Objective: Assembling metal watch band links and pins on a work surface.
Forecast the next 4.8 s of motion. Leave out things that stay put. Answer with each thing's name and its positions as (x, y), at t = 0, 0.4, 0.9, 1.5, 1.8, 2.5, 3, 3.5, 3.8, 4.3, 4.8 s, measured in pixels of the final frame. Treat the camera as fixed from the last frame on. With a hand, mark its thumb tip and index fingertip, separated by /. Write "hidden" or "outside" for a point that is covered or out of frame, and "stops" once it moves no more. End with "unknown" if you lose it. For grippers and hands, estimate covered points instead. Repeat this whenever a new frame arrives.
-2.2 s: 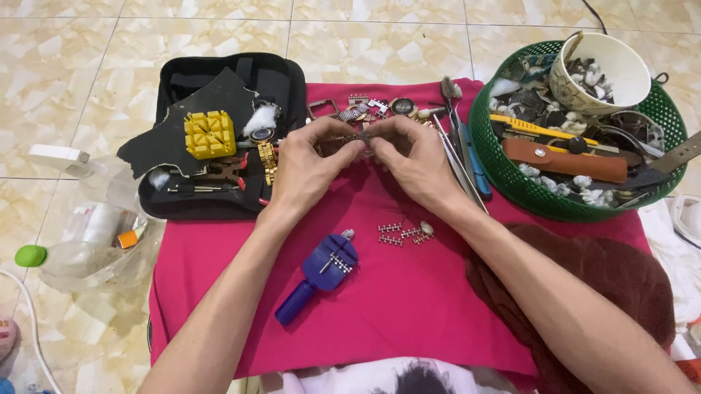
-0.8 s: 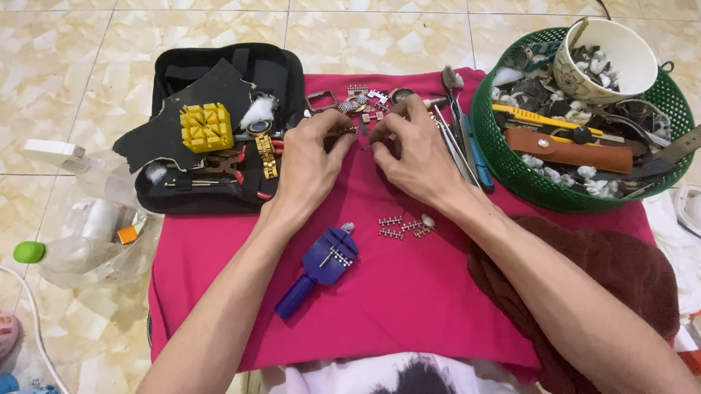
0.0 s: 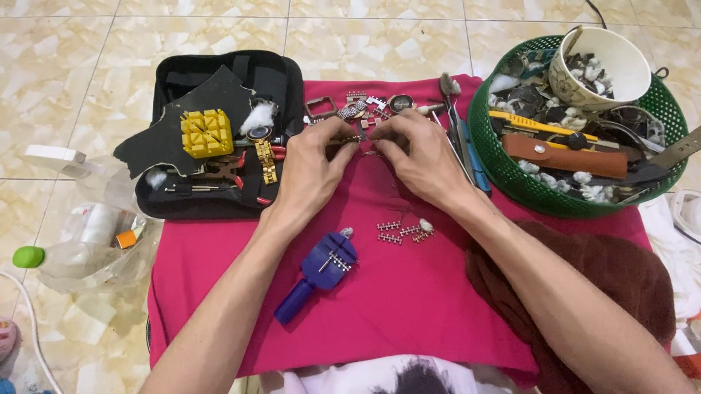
small watchmaker's hammer: (455, 152) (455, 152) (455, 152) (455, 152) (455, 152) (455, 152) (455, 152) (433, 128) (422, 116) (398, 126) (390, 130)
thin metal link pin: hidden hidden hidden (372, 122) (364, 127) (363, 133) (357, 134) hidden hidden hidden hidden
right hand: (380, 146)/(372, 139) (384, 146)/(375, 142) (388, 137)/(370, 133) (388, 122)/(379, 115) (380, 125)/(370, 119) (373, 132)/(364, 125) (371, 136)/(356, 131) (399, 124)/(389, 119) (435, 119)/(431, 113) (397, 131)/(390, 123) (401, 141)/(383, 128)

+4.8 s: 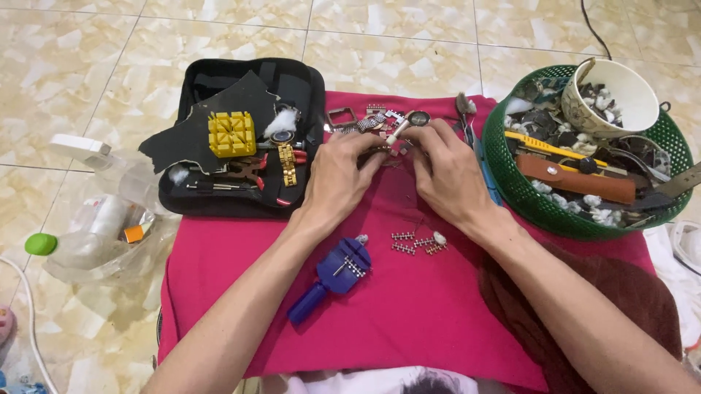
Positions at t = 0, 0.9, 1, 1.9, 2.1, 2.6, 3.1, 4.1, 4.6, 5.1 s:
metal watch band: (375, 150) (376, 148) (376, 148) (375, 149) (375, 149) (371, 136) (373, 136) (373, 138) (370, 143) (370, 144)
small watchmaker's hammer: (411, 138) (415, 142) (416, 142) (419, 142) (419, 143) (419, 143) (417, 148) (438, 156) (430, 151) (419, 137)
left hand: (382, 153)/(389, 146) (383, 153)/(385, 147) (383, 152)/(385, 146) (382, 154)/(386, 148) (382, 156)/(382, 149) (372, 135)/(378, 139) (373, 135)/(378, 140) (373, 137)/(379, 141) (386, 148)/(384, 137) (378, 147)/(376, 144)
right hand: (418, 149)/(401, 135) (419, 146)/(409, 137) (420, 143)/(411, 136) (422, 140)/(413, 132) (421, 142)/(412, 135) (421, 142)/(417, 136) (418, 149)/(410, 143) (396, 159)/(389, 145) (404, 147)/(400, 142) (420, 141)/(420, 136)

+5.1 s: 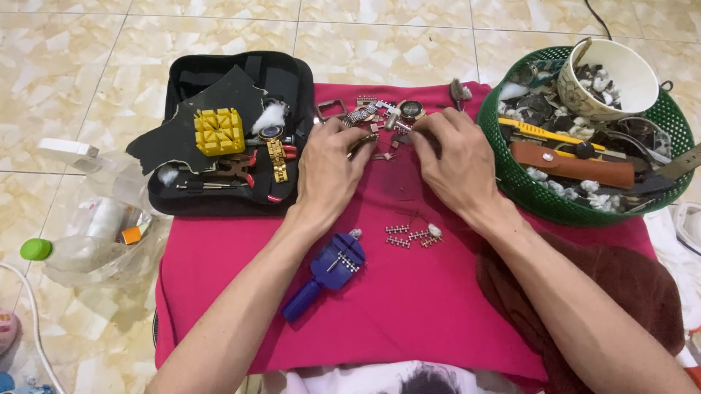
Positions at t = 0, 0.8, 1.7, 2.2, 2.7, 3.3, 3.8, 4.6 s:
metal watch band: (363, 140) (364, 141) (345, 130) (357, 128) (360, 136) (351, 132) (347, 130) (351, 136)
small watchmaker's hammer: (411, 131) (407, 135) (414, 132) (432, 151) (432, 150) (431, 148) (416, 137) (428, 124)
left hand: (370, 143)/(369, 140) (377, 140)/(371, 136) (367, 130)/(363, 123) (353, 121)/(342, 106) (367, 140)/(362, 111) (368, 135)/(370, 123) (359, 135)/(361, 116) (366, 138)/(370, 128)
right hand: (413, 135)/(413, 131) (404, 134)/(403, 134) (419, 134)/(418, 131) (380, 153)/(379, 132) (386, 156)/(388, 140) (399, 149)/(398, 141) (417, 139)/(413, 131) (420, 133)/(409, 127)

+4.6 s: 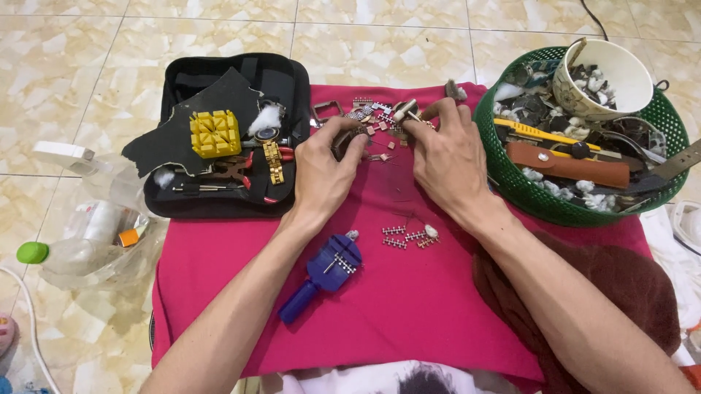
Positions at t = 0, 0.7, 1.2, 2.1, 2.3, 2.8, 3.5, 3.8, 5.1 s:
metal watch band: (347, 137) (349, 138) (347, 138) (356, 143) (359, 143) (361, 144) (353, 139) stops
small watchmaker's hammer: (425, 124) (428, 140) stops
left hand: (363, 138)/(366, 129) (364, 139)/(367, 130) (363, 139)/(367, 129) (377, 151)/(376, 134) (378, 149)/(376, 133) (377, 150)/(376, 135) (367, 140)/(370, 128) stops
right hand: (417, 133)/(406, 127) (413, 131)/(404, 128) (412, 123)/(410, 129) (396, 142)/(386, 123) (391, 146)/(388, 120) (390, 151)/(382, 136) (400, 145)/(391, 139) (390, 163)/(382, 153) (387, 157)/(386, 152)

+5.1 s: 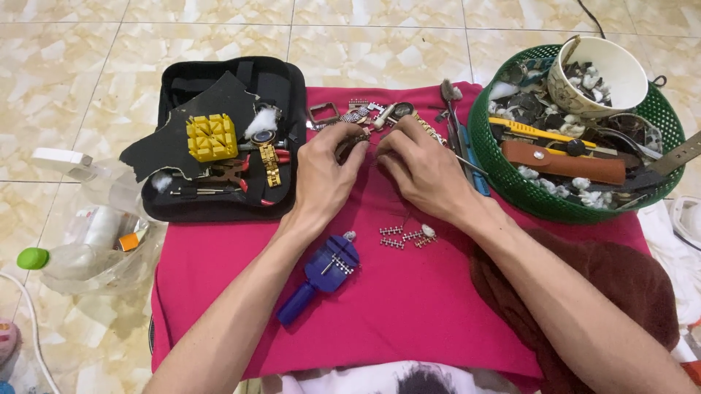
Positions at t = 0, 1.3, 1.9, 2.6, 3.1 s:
thin metal link pin: hidden (376, 161) (383, 139) (377, 132) (375, 132)
right hand: (383, 157)/(381, 153) (387, 153)/(376, 150) (396, 144)/(385, 135) (390, 137)/(382, 127) (387, 137)/(381, 126)

